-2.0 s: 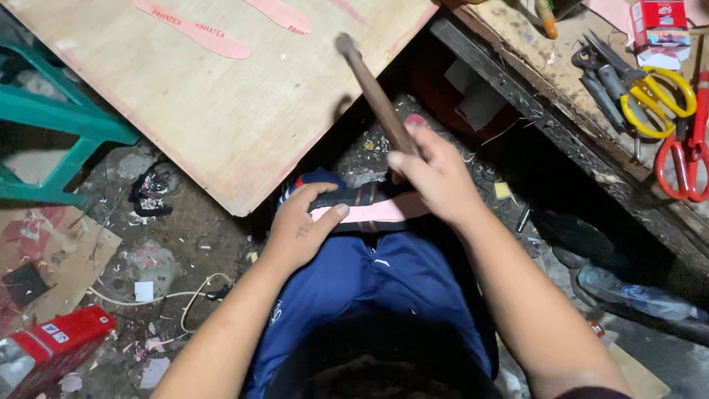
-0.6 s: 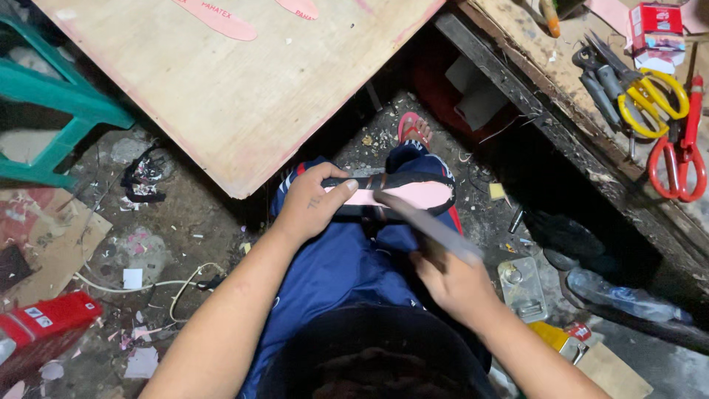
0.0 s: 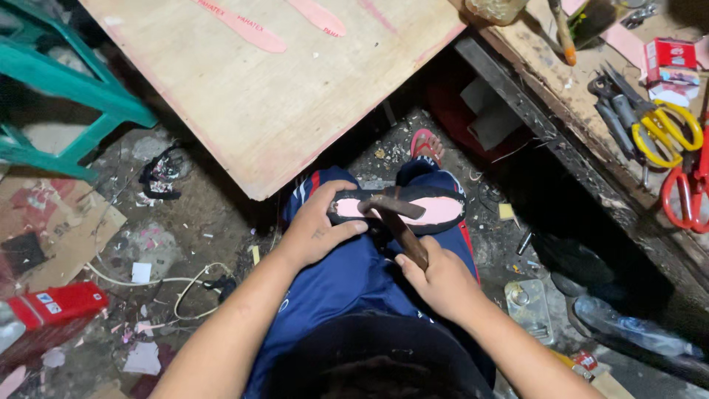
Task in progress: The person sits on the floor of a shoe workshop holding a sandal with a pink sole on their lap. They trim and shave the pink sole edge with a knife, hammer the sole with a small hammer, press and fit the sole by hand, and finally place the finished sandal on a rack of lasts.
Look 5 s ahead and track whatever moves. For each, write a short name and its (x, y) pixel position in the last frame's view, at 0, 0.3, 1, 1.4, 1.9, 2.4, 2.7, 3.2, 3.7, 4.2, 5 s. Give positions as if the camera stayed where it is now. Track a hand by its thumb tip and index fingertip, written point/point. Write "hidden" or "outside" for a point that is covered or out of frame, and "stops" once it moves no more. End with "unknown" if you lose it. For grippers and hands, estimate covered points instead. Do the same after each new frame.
black sandal with pink sole: (397, 209) (399, 208) (404, 211) (407, 208) (408, 208) (409, 227) (419, 230) (344, 229) (330, 241) (340, 244) (349, 256)
small hammer with wooden handle: (403, 233) (390, 218) (469, 237) (505, 246) (501, 259) (469, 203) (401, 92) (389, 86) stops
knife with red handle: (705, 144) (705, 144) (705, 144) (705, 144) (705, 144) (705, 144) (705, 144) (705, 144) outside (568, 185) (390, 206)
left hand: (363, 228)/(354, 189) (362, 229)/(359, 188) (372, 234)/(382, 191) (371, 229)/(379, 194) (370, 230)/(378, 195) (393, 260)/(393, 198) (415, 259)/(413, 209) (351, 231)/(354, 198) (316, 214)/(331, 193) (298, 186)/(353, 185) (317, 172)/(366, 181)
right hand: (401, 260)/(419, 254) (390, 257)/(402, 248) (456, 265)/(475, 241) (491, 266)/(502, 262) (472, 271)/(484, 263) (459, 233)/(475, 207) (412, 129)/(422, 90) (564, 99)/(575, 92) outside (542, 227)/(541, 196) (406, 226)/(397, 216)

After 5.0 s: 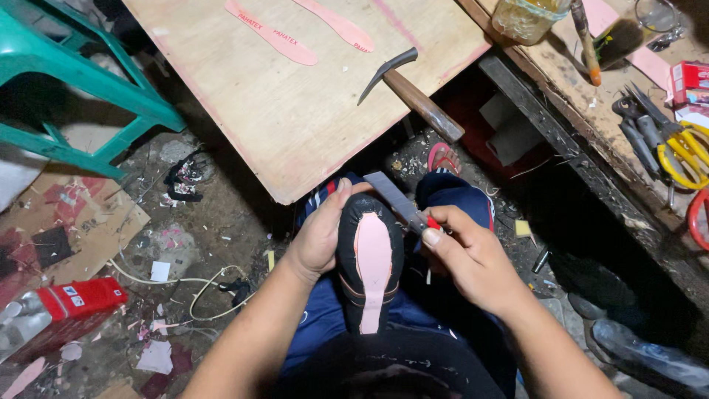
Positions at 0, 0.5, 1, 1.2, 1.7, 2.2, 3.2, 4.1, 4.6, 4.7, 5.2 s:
black sandal with pink sole: (371, 264) (373, 264) (377, 267) (380, 269) (372, 256) (325, 208) (338, 213) (347, 220) (349, 223) (347, 220) (359, 216)
knife with red handle: (414, 216) (405, 213) (415, 232) (410, 224) (459, 230) (343, 234) (346, 235) (377, 265) (388, 272) (388, 271) (426, 212)
left hand: (345, 180)/(391, 191) (348, 186)/(388, 192) (353, 189)/(397, 206) (367, 199)/(400, 206) (331, 180)/(379, 195) (266, 191)/(286, 165) (296, 206)/(301, 182) (315, 221)/(314, 192) (328, 226)/(322, 193) (322, 220)/(320, 188) (346, 222)/(348, 190)
right hand: (429, 237)/(420, 226) (413, 235)/(411, 216) (423, 252)/(419, 227) (422, 253)/(418, 228) (457, 257)/(455, 231) (362, 259)/(348, 226) (359, 259)/(350, 220) (385, 290)/(377, 250) (404, 301)/(394, 267) (407, 299)/(398, 265) (381, 242)/(397, 213)

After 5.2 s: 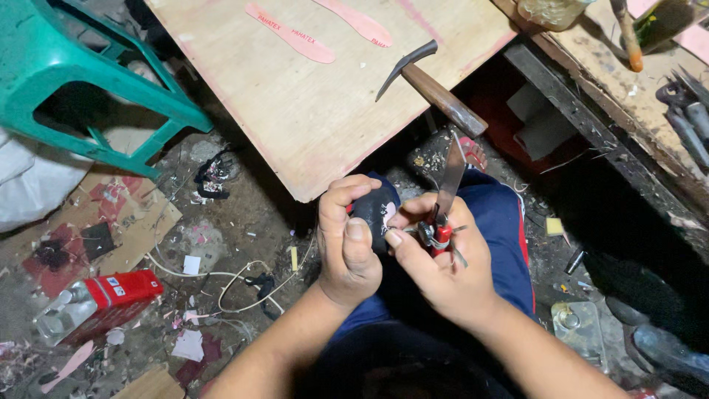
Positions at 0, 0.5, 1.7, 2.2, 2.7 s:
black sandal with pink sole: (374, 215) (338, 196) (371, 202) (404, 248) (425, 262)
knife with red handle: (444, 211) (471, 223) hidden hidden hidden
left hand: (361, 221)/(363, 188) (276, 161)/(320, 140) (371, 187)/(374, 154) (359, 163)/(395, 161) (421, 228)/(421, 173)
right hand: (398, 240)/(414, 211) (456, 236)/(466, 227) (684, 211)/(697, 218) (466, 262)/(431, 255) (458, 283)/(424, 276)

